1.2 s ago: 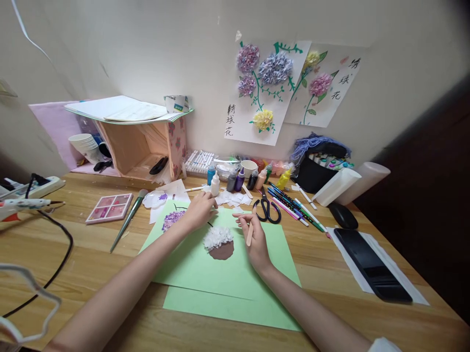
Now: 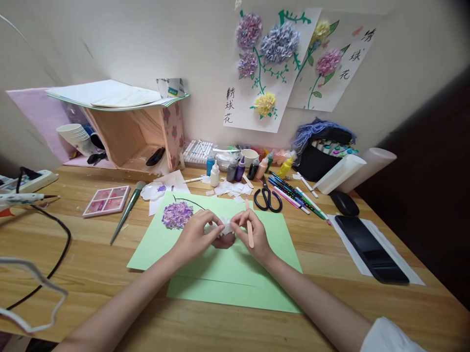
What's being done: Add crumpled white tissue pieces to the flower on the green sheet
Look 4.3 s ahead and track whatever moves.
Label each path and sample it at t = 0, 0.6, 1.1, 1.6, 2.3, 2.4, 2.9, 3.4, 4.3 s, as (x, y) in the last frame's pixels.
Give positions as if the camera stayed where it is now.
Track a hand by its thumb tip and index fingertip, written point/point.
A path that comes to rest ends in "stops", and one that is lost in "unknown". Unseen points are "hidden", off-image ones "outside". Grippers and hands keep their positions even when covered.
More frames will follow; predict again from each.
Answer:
wooden craft stick: (250, 228) (268, 230) (259, 230) (254, 227) (256, 225) (256, 224) (257, 226) (254, 218) (259, 226)
white tissue piece: (227, 227) (238, 235) (236, 231) hidden hidden hidden hidden hidden hidden
left hand: (223, 226)/(221, 230) (232, 230)/(231, 234) (233, 227)/(233, 228) (206, 219)/(209, 222) (207, 219)/(209, 223) (210, 221)/(211, 225) (218, 231)/(220, 234) (219, 232)/(221, 235) (235, 236)/(232, 230)
right hand: (237, 221)/(243, 226) (267, 213)/(263, 238) (254, 215)/(254, 241) (248, 211)/(250, 235) (251, 209)/(253, 235) (252, 210)/(254, 235) (250, 210)/(253, 236) (250, 203)/(251, 228) (254, 211)/(253, 238)

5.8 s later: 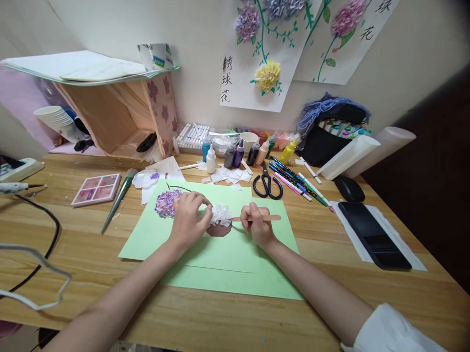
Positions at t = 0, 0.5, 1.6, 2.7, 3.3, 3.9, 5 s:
wooden craft stick: (256, 218) (258, 218) (255, 216) (257, 215) (249, 211) (259, 214) (252, 225)
left hand: (211, 207)/(212, 210) (224, 222)/(222, 227) (224, 224)/(221, 228) (214, 213)/(214, 215) (215, 214)/(215, 217) (213, 212)/(214, 215) (222, 216)/(222, 218)
right hand: (250, 201)/(247, 230) (253, 202)/(249, 230) (247, 201)/(245, 229) (251, 199)/(249, 228) (243, 197)/(241, 222) (254, 195)/(250, 220) (233, 219)/(237, 220)

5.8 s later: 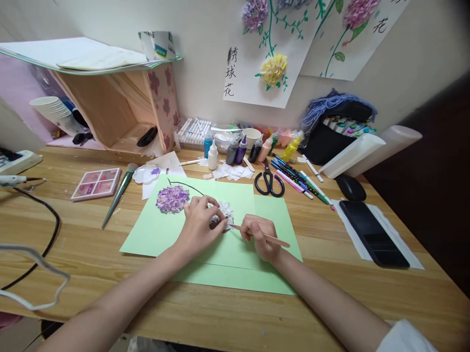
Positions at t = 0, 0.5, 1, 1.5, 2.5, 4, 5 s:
wooden craft stick: (261, 236) (257, 230) (252, 220) (253, 213) (252, 213) (248, 178) (257, 220)
white tissue piece: hidden hidden hidden hidden hidden (238, 174) (228, 213)
left hand: (225, 219)/(223, 222) (226, 215)/(224, 217) (211, 204)/(215, 204) (211, 206)/(215, 206) (212, 207)/(216, 208) (211, 213)/(216, 215) (222, 212)/(222, 209)
right hand: (251, 221)/(246, 242) (245, 216)/(240, 234) (241, 206)/(239, 228) (241, 199)/(240, 224) (244, 199)/(239, 221) (242, 178)/(240, 176) (236, 215)/(243, 216)

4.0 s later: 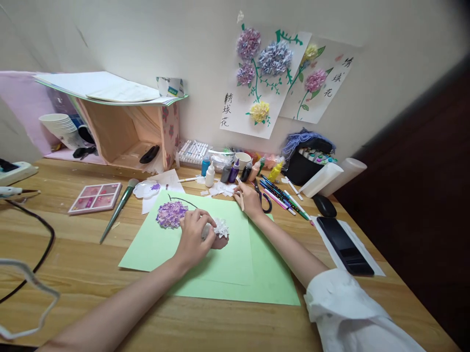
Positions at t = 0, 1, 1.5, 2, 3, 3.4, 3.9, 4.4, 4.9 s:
wooden craft stick: (242, 196) (251, 232) (250, 234) (256, 241) (255, 240) (253, 250) (251, 253) (247, 253) (253, 246)
white tissue piece: (233, 192) (226, 227) (226, 230) (226, 231) (227, 231) (230, 232) (226, 231) (224, 230) (227, 232)
left hand: (211, 227)/(215, 228) (221, 225)/(220, 223) (223, 231)/(222, 232) (226, 232)/(226, 235) (225, 232)/(225, 237) (231, 234)/(230, 238) (229, 231)/(228, 235) (224, 227)/(224, 233) (226, 231)/(226, 237)
right hand: (237, 195)/(235, 194) (233, 228)/(239, 229) (231, 232)/(237, 231) (239, 229)/(243, 232) (234, 230)/(245, 233) (236, 238)/(242, 247) (235, 242)/(237, 251) (231, 243)/(235, 252) (232, 237)/(242, 245)

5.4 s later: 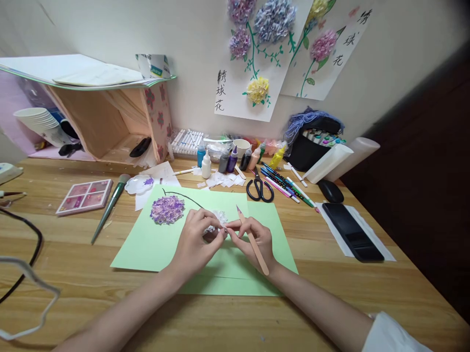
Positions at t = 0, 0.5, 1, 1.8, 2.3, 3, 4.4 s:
wooden craft stick: (253, 242) (253, 243) (254, 241) (258, 235) (252, 239) (251, 233) (241, 216)
white tissue piece: (225, 229) (226, 230) (227, 227) (221, 236) (221, 240) (224, 232) hidden
left hand: (224, 229)/(224, 232) (225, 229)/(223, 235) (223, 228)/(222, 227) (217, 234)/(216, 238) (215, 237)/(214, 241) (219, 227)/(219, 231) (202, 212)/(207, 211)
right hand: (229, 232)/(240, 240) (229, 233)/(239, 241) (232, 229)/(241, 237) (241, 224)/(240, 228) (238, 227)/(233, 246) (240, 220)/(232, 235) (229, 208)/(230, 231)

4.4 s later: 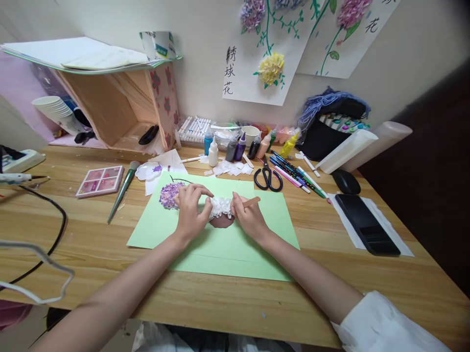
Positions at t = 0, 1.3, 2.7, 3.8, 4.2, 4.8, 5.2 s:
wooden craft stick: (247, 203) (249, 211) (229, 186) (250, 195) (264, 206) (255, 231) (255, 222)
white tissue piece: hidden hidden (217, 173) (220, 187) (216, 200) (223, 209) (227, 221)
green sheet with paper flowers: (202, 219) (202, 219) (192, 219) (198, 227) stops
left hand: (207, 198)/(212, 198) (207, 199)/(212, 200) (202, 197)/(208, 198) (214, 196)/(212, 186) (210, 192)/(211, 194) (216, 201)/(218, 204) (226, 217)/(227, 221)
right hand: (234, 195)/(235, 217) (237, 198)/(237, 218) (221, 174)/(221, 178) (227, 188)/(235, 187) (244, 192)/(236, 197) (235, 219)/(235, 231) (239, 209)/(239, 224)

